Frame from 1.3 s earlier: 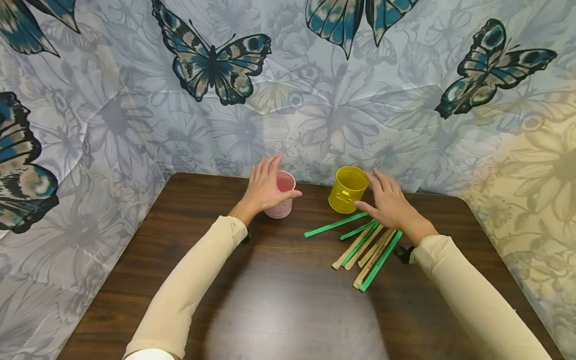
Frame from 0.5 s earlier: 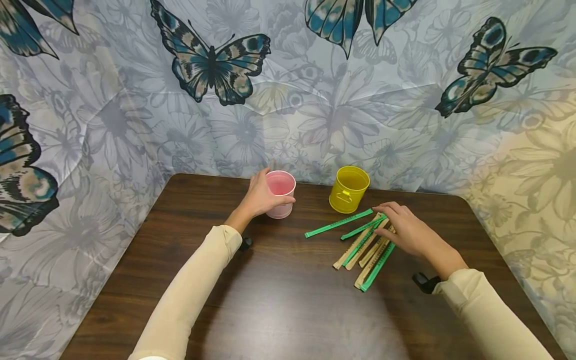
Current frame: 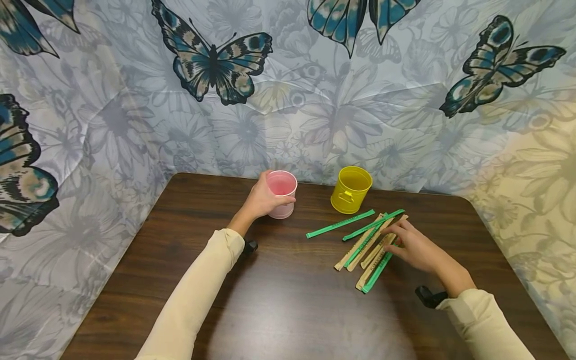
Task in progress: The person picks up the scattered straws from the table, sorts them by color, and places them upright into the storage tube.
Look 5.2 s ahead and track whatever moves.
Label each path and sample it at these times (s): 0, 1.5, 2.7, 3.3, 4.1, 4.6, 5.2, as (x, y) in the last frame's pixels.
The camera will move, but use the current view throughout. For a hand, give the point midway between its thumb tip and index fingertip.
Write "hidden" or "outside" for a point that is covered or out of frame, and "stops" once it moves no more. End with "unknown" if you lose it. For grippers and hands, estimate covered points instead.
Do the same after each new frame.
green wrapped straw: (383, 262) (382, 265) (360, 212) (329, 188) (286, 164) (268, 169) (267, 177)
right hand: (392, 242) (394, 264) (374, 220) (341, 194) (293, 167) (275, 171) (278, 181)

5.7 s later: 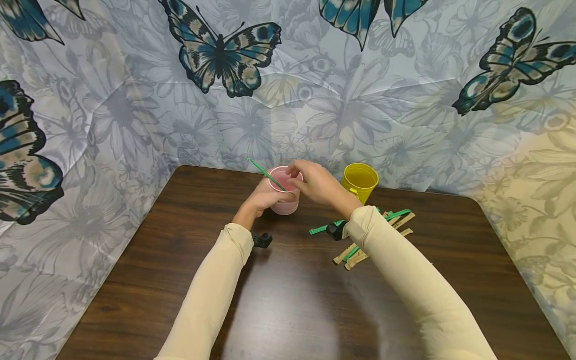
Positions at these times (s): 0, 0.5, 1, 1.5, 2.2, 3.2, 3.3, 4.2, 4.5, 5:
green wrapped straw: (389, 217) (389, 217) (389, 217) (381, 221) (376, 224) (375, 223) (375, 221) (346, 198) (334, 187) (311, 160)
right hand: (296, 178) (318, 187) (343, 206) (359, 228) (378, 227) (375, 227) (374, 223) (352, 201) (340, 189) (316, 161)

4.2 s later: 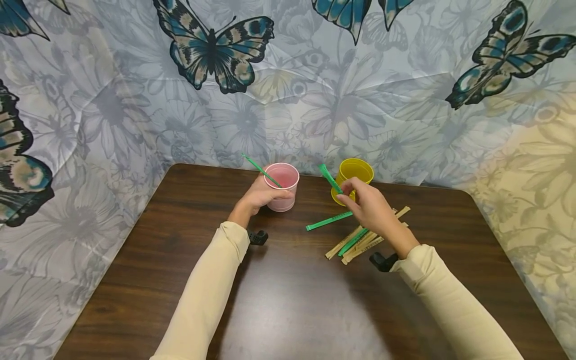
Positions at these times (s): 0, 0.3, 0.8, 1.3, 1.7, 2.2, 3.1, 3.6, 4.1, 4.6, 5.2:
green wrapped straw: (341, 193) (329, 182) (305, 155) (286, 138) (275, 160) (276, 170) (265, 174) stops
right hand: (348, 196) (336, 184) (311, 157) (291, 142) (281, 161) (283, 172) (307, 182) (341, 205) (365, 230) (370, 235) (367, 235)

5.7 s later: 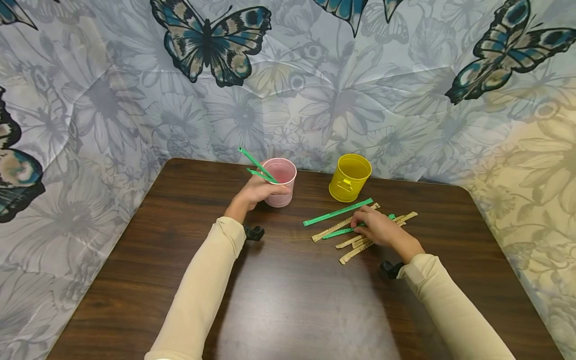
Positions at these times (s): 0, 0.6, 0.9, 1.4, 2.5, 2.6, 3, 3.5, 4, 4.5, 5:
green wrapped straw: (358, 228) (355, 225) (355, 229) (361, 225) (336, 177) (331, 174) (309, 159) (285, 141) (275, 156) (275, 165) (265, 173)
right hand: (363, 231) (361, 231) (358, 230) (362, 227) (339, 180) (334, 174) (312, 159) (291, 143) (280, 156) (282, 165) (299, 170)

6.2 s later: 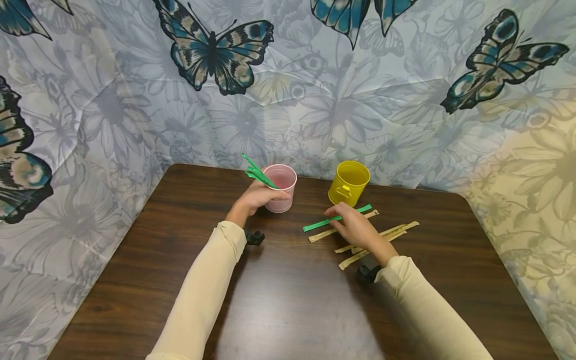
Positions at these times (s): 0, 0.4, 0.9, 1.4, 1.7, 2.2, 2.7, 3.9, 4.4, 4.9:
green wrapped straw: (337, 218) (337, 218) (338, 222) (338, 224) (338, 224) (338, 225) (337, 211) (311, 161) (297, 138) (275, 159)
right hand: (336, 220) (341, 219) (343, 220) (343, 224) (342, 226) (342, 227) (340, 212) (318, 161) (304, 140) (282, 159)

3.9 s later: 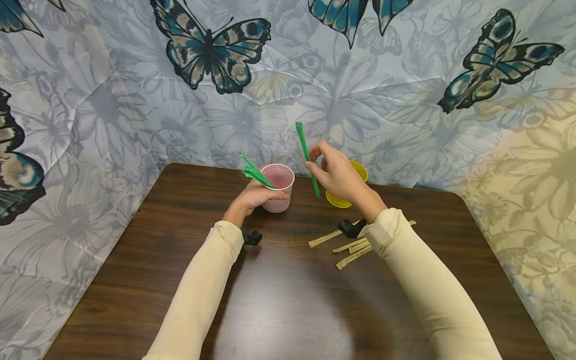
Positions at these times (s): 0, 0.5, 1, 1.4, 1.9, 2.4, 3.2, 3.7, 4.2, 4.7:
green wrapped straw: (309, 160) (294, 138) (272, 158) (271, 167) (264, 178) stops
left hand: (292, 188) (292, 187) (294, 191) (295, 192) (296, 190) (293, 182) (270, 183) (279, 202) (316, 199) (337, 178)
right hand: (316, 160) (302, 140) (279, 159) (279, 168) (278, 167) (292, 182) (326, 212) (351, 225) (363, 235) (377, 243)

